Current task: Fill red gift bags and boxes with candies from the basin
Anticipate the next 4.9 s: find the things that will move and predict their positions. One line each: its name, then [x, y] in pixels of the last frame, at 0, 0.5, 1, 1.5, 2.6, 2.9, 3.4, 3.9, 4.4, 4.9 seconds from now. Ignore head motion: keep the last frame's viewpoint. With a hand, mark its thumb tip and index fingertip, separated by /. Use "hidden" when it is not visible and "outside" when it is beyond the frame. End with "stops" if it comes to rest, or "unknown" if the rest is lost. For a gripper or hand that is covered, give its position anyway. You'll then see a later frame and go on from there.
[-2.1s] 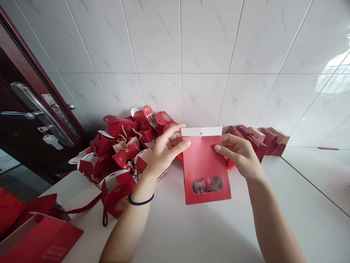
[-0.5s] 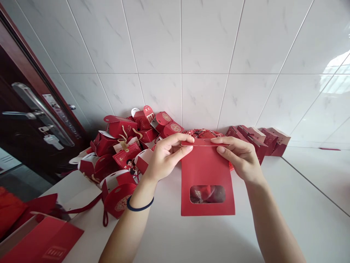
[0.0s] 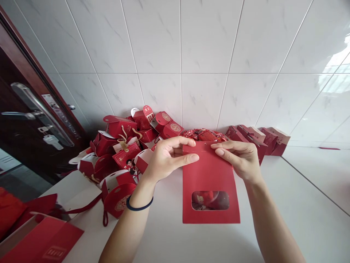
red gift bag with clear window: [209, 181] [205, 173] [203, 173] [204, 172] [201, 171] [202, 169] [290, 132] [281, 154] [272, 153] [273, 153]
left hand: [198, 155]/[194, 147] [194, 146]/[198, 145] [195, 147]/[198, 144] [196, 145]/[199, 148] [198, 146]/[193, 150] [193, 144]/[193, 151] [201, 148]/[204, 153] [203, 156]/[203, 163] stops
right hand: [216, 150]/[214, 147] [214, 146]/[211, 138] [214, 147]/[211, 146] [214, 148]/[211, 146] [209, 148]/[207, 147] [210, 147]/[207, 149] [321, 129]/[322, 131] [289, 146]/[285, 147] [269, 148]/[270, 153] [265, 158]/[269, 154]

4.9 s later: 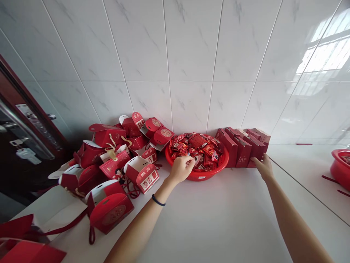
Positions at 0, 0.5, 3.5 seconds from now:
left hand: [194, 160]/[195, 167] [194, 161]/[195, 167] [36, 214]/[18, 223]

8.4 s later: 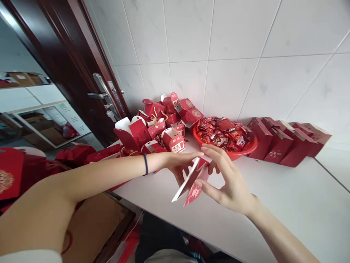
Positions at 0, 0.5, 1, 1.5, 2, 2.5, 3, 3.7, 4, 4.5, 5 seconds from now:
red floral gift bag with gold characters: [194, 181] [208, 158] stops
bunch of red candy packets with black lettering: hidden hidden hidden hidden hidden [214, 129] [209, 132] [207, 130] stops
right hand: [197, 182]/[198, 157] [220, 146]/[228, 154] [229, 138]/[228, 143] [242, 133]/[237, 129] [242, 143]/[238, 137] [215, 130]/[222, 133] [247, 134]/[242, 129] [225, 146]/[226, 140] [221, 149]/[225, 140] [226, 139]/[229, 139] [231, 133]/[231, 134]

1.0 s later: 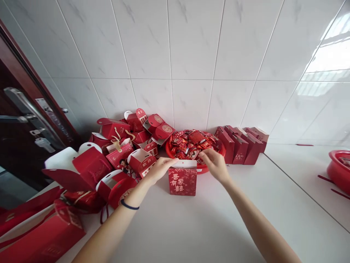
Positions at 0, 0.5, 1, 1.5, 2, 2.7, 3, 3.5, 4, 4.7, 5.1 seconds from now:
bunch of red candy packets with black lettering: hidden hidden hidden [187, 145] [183, 149] [180, 147] stops
right hand: [201, 153]/[201, 157] [212, 145]/[207, 141] [214, 154]/[210, 148] [188, 146]/[195, 148] [216, 145]/[211, 141] [199, 160]/[200, 153] [197, 162]/[199, 153] [199, 152]/[203, 152] [203, 146]/[203, 147] [196, 155]/[190, 154] [196, 142]/[196, 144]

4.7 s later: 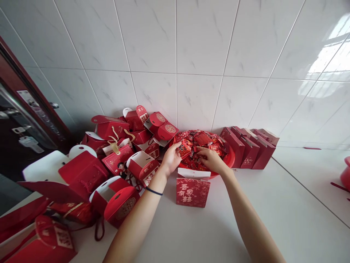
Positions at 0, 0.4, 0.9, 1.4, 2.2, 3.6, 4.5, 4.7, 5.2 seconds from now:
bunch of red candy packets with black lettering: [185, 150] [185, 150] [184, 150] [183, 150] [181, 146] [180, 164] [180, 164] [180, 165] [179, 150]
handful of small red wrapped candies: hidden hidden [212, 147] [217, 145] [219, 145] [199, 166] [201, 154] hidden hidden
left hand: [182, 142]/[184, 140] [182, 143]/[185, 141] [185, 143]/[187, 143] [182, 143]/[184, 144] [194, 151]/[190, 148] [188, 178]/[191, 168] [189, 178]/[190, 169] [189, 177]/[191, 168] [194, 155]/[192, 147]
right hand: [203, 158]/[196, 157] [204, 144]/[203, 147] [205, 145]/[208, 142] [210, 141]/[213, 144] [206, 145]/[211, 146] [198, 163]/[203, 167] [204, 154]/[205, 152] [205, 156]/[204, 153] [206, 160]/[200, 161]

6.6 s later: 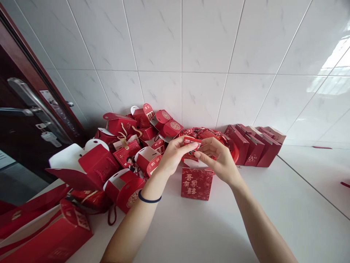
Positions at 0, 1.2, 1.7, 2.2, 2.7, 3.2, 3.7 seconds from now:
bunch of red candy packets with black lettering: [191, 143] [207, 149] [200, 156] [196, 167] hidden hidden hidden
left hand: [199, 143]/[198, 142] [192, 147]/[195, 148] [191, 166]/[197, 165] [190, 172]/[198, 165] [189, 171]/[200, 163] [189, 169]/[197, 161] [190, 165]/[198, 163]
right hand: [195, 153]/[199, 149] [210, 145]/[215, 149] [203, 154]/[203, 153] [200, 164]/[193, 164] [204, 161]/[194, 162] [208, 157]/[201, 154] [208, 167]/[207, 167]

